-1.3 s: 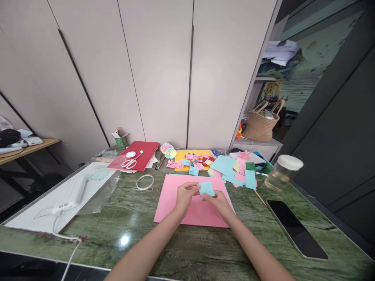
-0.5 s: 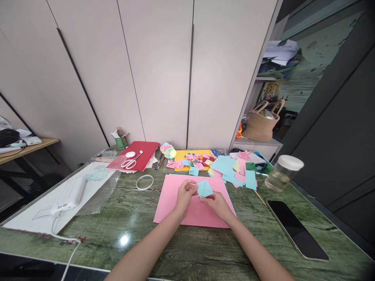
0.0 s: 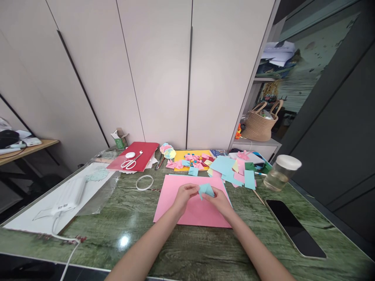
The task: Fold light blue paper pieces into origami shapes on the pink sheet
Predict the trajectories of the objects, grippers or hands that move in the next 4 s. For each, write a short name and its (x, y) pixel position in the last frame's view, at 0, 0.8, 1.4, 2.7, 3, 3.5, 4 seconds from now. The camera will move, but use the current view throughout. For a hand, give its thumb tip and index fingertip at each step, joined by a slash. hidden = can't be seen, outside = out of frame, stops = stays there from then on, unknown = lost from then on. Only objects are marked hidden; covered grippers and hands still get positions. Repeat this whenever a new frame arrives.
left hand: (199, 188)/(200, 188) (204, 192)/(203, 187) (203, 195)/(203, 185) (198, 189)/(199, 182) (198, 189)/(199, 183) (203, 196)/(201, 188) (202, 195)/(201, 187)
right hand: (203, 195)/(202, 192) (207, 190)/(207, 194) (206, 191)/(205, 195) (212, 186)/(212, 190) (211, 187)/(210, 192) (205, 192)/(206, 197) (207, 191)/(204, 195)

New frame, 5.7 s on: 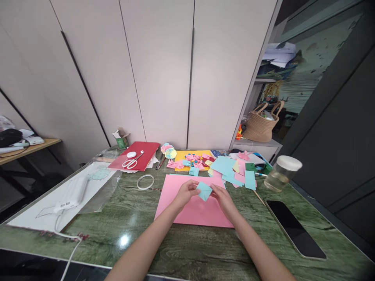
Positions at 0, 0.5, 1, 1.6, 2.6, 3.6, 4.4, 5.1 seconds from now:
left hand: (202, 191)/(201, 185) (200, 189)/(200, 185) (198, 187)/(199, 183) (195, 182)/(199, 182) (200, 190)/(203, 187) (200, 188)/(201, 189) (204, 191)/(206, 191) (203, 190)/(202, 184)
right hand: (211, 186)/(206, 190) (212, 187)/(207, 186) (211, 188)/(205, 183) (210, 189)/(207, 184) (208, 190)/(204, 189) stops

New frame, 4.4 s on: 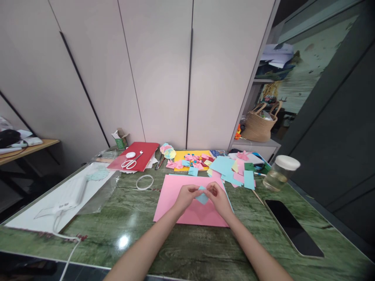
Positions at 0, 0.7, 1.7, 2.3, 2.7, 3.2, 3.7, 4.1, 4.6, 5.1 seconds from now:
left hand: (204, 191)/(205, 191) (202, 189)/(201, 184) stops

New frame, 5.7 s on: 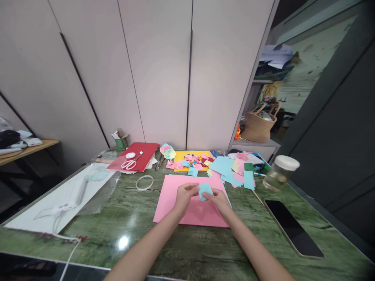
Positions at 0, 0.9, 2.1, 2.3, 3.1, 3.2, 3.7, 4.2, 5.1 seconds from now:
left hand: (199, 188)/(199, 184) (196, 188)/(198, 186) (199, 189)/(197, 180) (199, 189)/(197, 179) (203, 198)/(203, 182) (206, 198)/(203, 185) (201, 191)/(202, 187) stops

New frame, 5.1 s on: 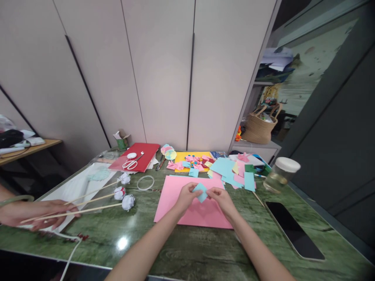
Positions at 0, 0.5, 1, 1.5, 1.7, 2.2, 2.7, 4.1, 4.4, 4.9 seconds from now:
left hand: (203, 191)/(202, 188) (200, 189)/(199, 186) (197, 186)/(197, 183) (197, 185)/(198, 183) (202, 191)/(200, 187) (202, 192)/(200, 187) (203, 193)/(201, 189) (199, 189)/(199, 186) (198, 187)/(198, 185) (204, 193)/(203, 191)
right hand: (208, 191)/(208, 196) (209, 190)/(209, 194) (212, 188)/(211, 192) (210, 189)/(209, 192) (208, 191)/(207, 195) (207, 192)/(207, 196) (206, 194)/(206, 198) (209, 189)/(208, 193) (214, 185)/(208, 185) (205, 195)/(205, 193)

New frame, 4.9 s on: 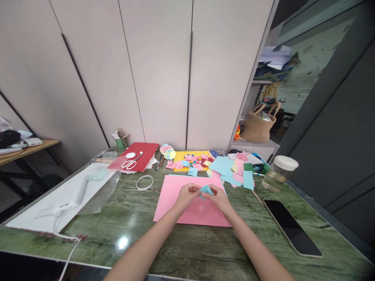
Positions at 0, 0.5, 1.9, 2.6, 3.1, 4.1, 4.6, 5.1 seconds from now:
right hand: (204, 194)/(204, 192) (202, 197)/(207, 200) (205, 191)/(206, 195) stops

